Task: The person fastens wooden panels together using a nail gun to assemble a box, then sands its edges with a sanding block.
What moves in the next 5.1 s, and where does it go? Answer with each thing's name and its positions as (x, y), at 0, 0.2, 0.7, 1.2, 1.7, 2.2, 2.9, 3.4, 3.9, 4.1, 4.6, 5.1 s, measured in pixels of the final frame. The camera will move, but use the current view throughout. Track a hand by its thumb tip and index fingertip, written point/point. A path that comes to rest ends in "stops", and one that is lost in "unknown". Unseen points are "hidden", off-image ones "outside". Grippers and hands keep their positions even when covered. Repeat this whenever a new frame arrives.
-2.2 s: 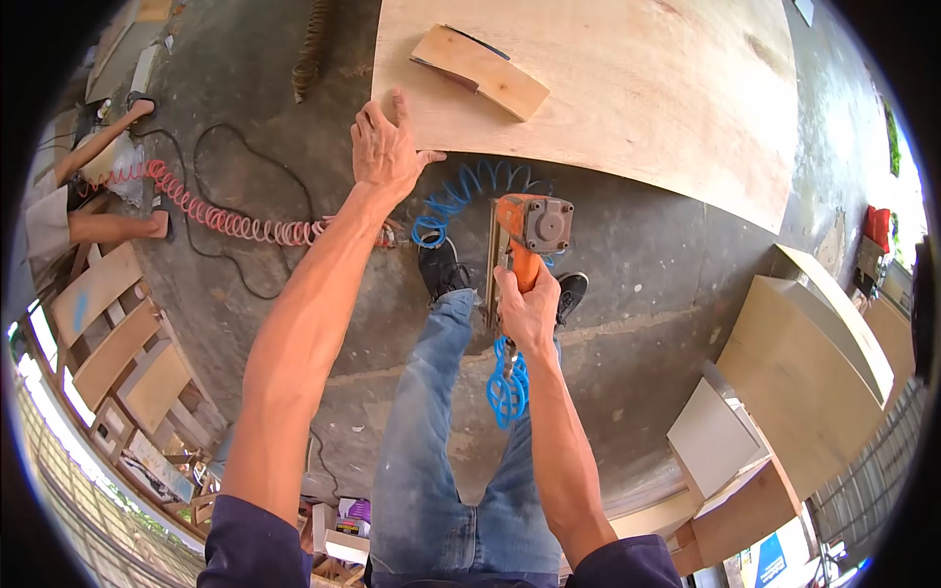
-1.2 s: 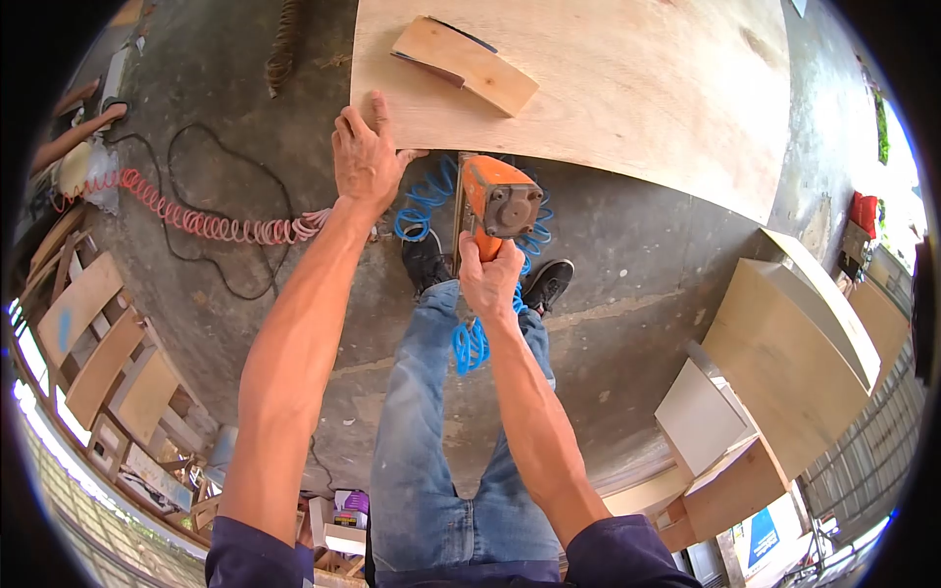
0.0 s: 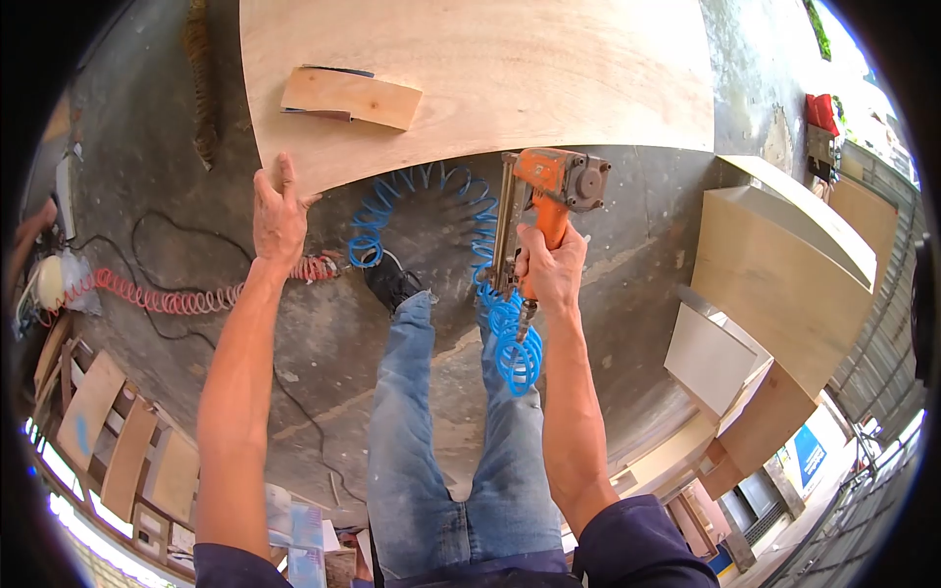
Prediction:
orange pneumatic nail gun: (548, 188) (545, 181) (538, 173) (536, 174) (529, 175) (479, 182) (457, 184) (456, 183) (444, 185) (443, 187) (388, 196) (379, 196)
blue coiled air hose: (512, 341) (515, 337) (516, 334) (512, 335) (509, 337) (486, 352) (472, 352) (464, 353) (455, 353) (456, 356) (427, 363) (422, 362)
right hand: (525, 225)/(526, 219) (523, 218)/(524, 215) (518, 211)/(522, 223) (515, 214)/(515, 208) (512, 215)/(510, 207) (466, 228)/(466, 231) (446, 229)/(451, 238) (443, 226)/(446, 232) (433, 231)/(436, 238) (430, 230)/(436, 236) (379, 246)/(390, 243) (371, 247)/(384, 240)

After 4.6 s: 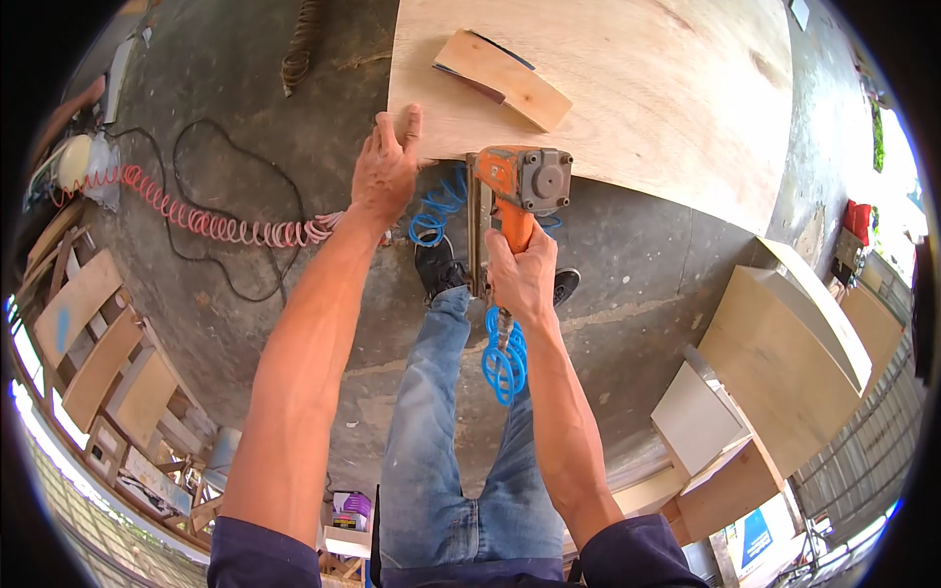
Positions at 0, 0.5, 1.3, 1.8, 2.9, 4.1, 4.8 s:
orange pneumatic nail gun: (513, 190) (504, 186) (451, 180) (436, 175) (556, 314) (795, 456) (484, 429)
blue coiled air hose: (504, 360) (498, 358) (463, 359) (454, 361) (548, 216) (708, 507) (440, 411)
left hand: (422, 154)/(415, 103) (416, 155)/(412, 106) (392, 155)/(419, 109) (367, 154)/(416, 110) (388, 158)/(402, 117) (427, 454)/(408, 427) (153, 439)/(161, 390)
right hand: (492, 234)/(497, 234) (485, 232)/(492, 229) (440, 232)/(446, 227) (427, 225)/(434, 218) (526, 328)/(531, 330) (757, 439)/(755, 440) (466, 457)/(482, 445)

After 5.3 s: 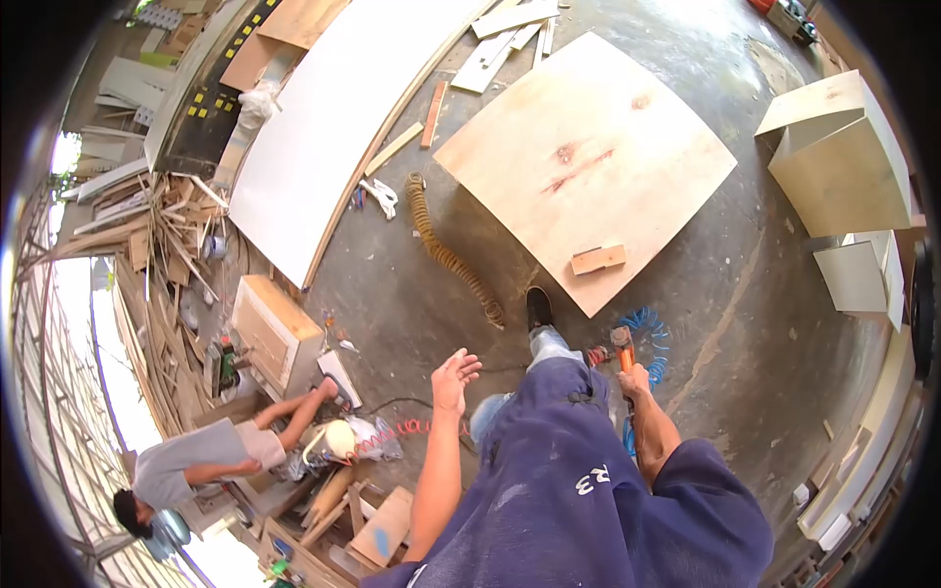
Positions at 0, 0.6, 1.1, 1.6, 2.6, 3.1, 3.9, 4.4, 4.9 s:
orange pneumatic nail gun: (623, 347) (543, 334) (499, 319) (529, 358) (544, 338) (535, 333) stops
blue coiled air hose: (651, 341) (588, 324) (523, 353) (547, 372) (561, 372) (541, 350) stops
left hand: (457, 353)/(464, 349) (481, 223)/(484, 230) (500, 214)/(503, 220) (565, 288)/(571, 293) (506, 232)/(513, 235) (468, 198)/(478, 202) (475, 210)/(482, 201) (468, 212)/(473, 195) (484, 207)/(476, 201)
right hand: (617, 374)/(626, 376) (528, 357)/(545, 351) (483, 336)/(496, 334) (518, 337)/(529, 340) (519, 345)/(535, 346) (504, 277)/(516, 268) (486, 239)/(502, 225) stops

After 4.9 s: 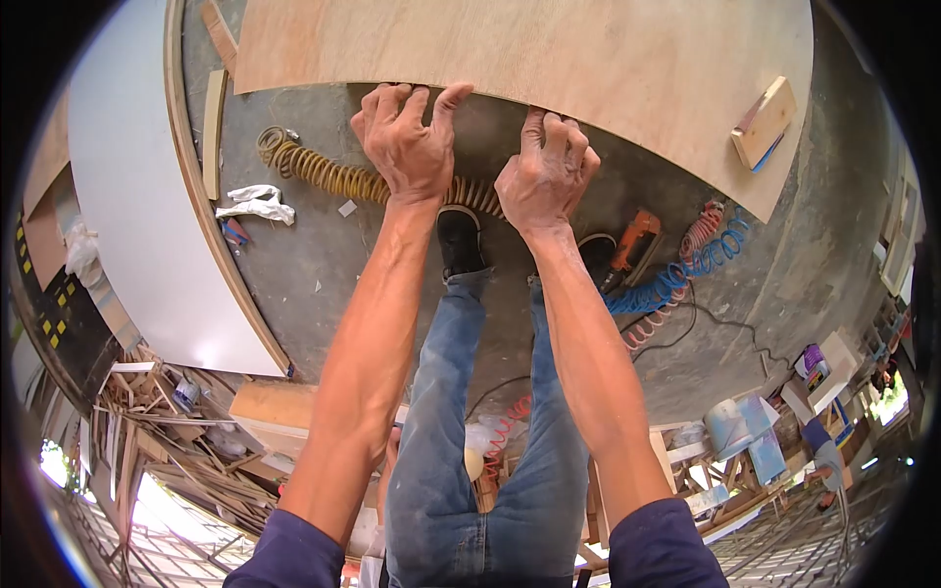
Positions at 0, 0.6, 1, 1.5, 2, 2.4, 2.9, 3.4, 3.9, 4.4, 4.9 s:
orange pneumatic nail gun: (637, 241) (637, 241) (637, 241) (637, 240) (640, 235) (666, 262) (591, 159) (593, 149) (578, 142) (575, 139) (601, 146)
blue coiled air hose: (673, 279) (673, 279) (673, 279) (673, 279) (667, 277) (617, 344) (532, 308) (514, 298) (537, 292) (531, 306) (524, 340)
right hand: (526, 151)/(534, 113) (512, 230)/(523, 204) (544, 121)/(572, 87) (616, 259)/(624, 266) (613, 242)/(634, 248) (630, 285)/(630, 290) (537, 208)/(544, 226) (537, 201)/(544, 181) (532, 203)/(535, 183) (528, 207)/(529, 224) (547, 198)/(559, 178)

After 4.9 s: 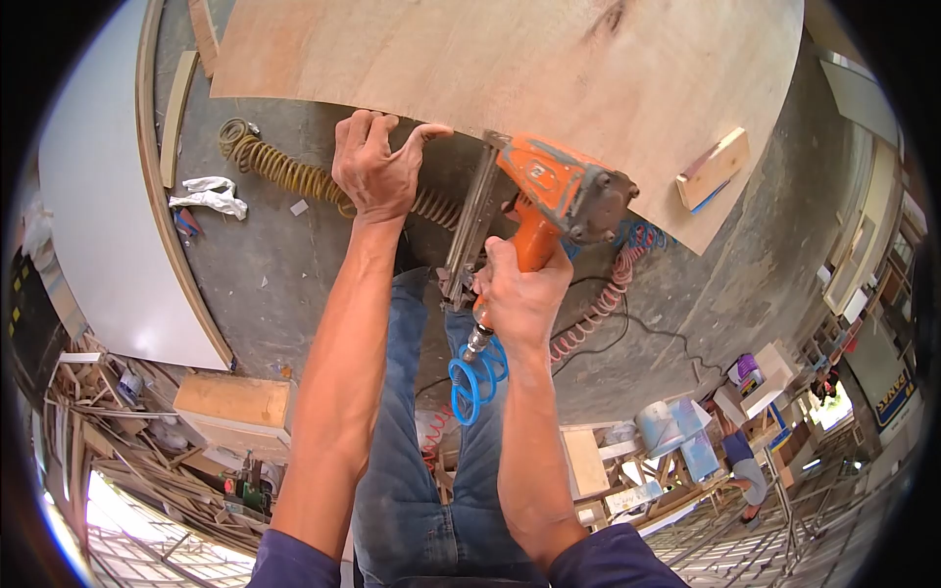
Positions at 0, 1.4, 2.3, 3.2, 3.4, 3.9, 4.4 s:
orange pneumatic nail gun: (551, 194) (562, 202) (696, 328) (733, 302) (732, 300) (726, 298) (719, 293)
blue coiled air hose: (476, 378) (503, 424) (750, 424) (764, 402) (770, 403) (771, 404) (756, 409)
left hand: (436, 124)/(397, 125) (437, 147)/(401, 94) (588, 183)/(636, 176) unknown
right hand: (496, 236)/(509, 216) (506, 241)/(512, 215) (651, 337)/(653, 326) (693, 308)/(693, 300) (691, 308)/(692, 300) (685, 306)/(686, 296) (673, 304)/(675, 293)

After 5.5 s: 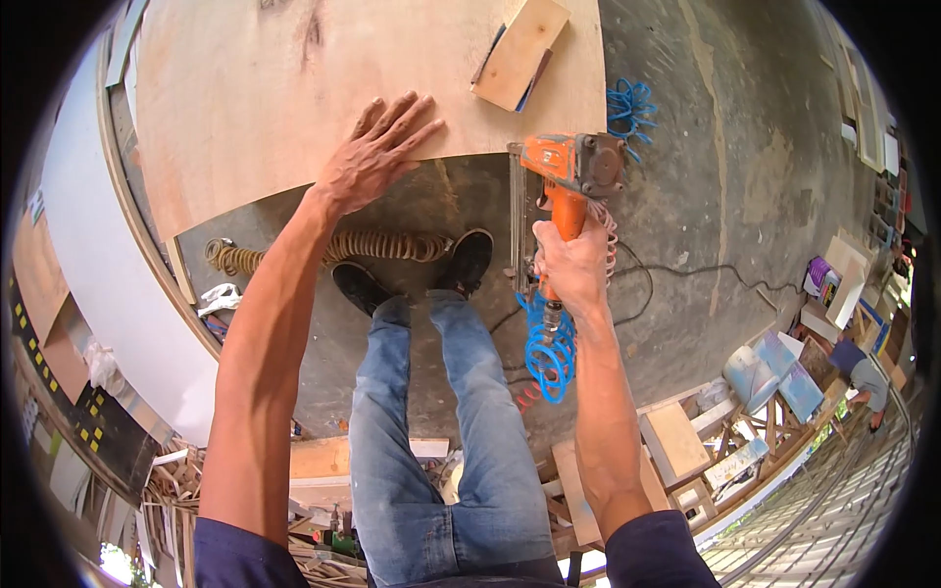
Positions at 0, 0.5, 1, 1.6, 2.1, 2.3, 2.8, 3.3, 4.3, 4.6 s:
orange pneumatic nail gun: (568, 173) (496, 213) (489, 176) (488, 179) (474, 181) (462, 184) (410, 185) (397, 188) (362, 209) (398, 259)
blue coiled air hose: (548, 345) (500, 386) (483, 368) (471, 361) (459, 365) (444, 369) (417, 378) (405, 378) (376, 393) (362, 437)
left hand: (409, 163)/(438, 117) (309, 186)/(274, 126) (309, 188)/(278, 127) stops
right hand: (539, 222)/(540, 209) (470, 271)/(474, 264) (462, 229)/(467, 216) (457, 228)/(464, 213) (443, 230)/(449, 214) (434, 235)/(441, 217) (385, 245)/(393, 226) (373, 244)/(381, 224) (336, 259)/(347, 238) (374, 307)/(377, 277)

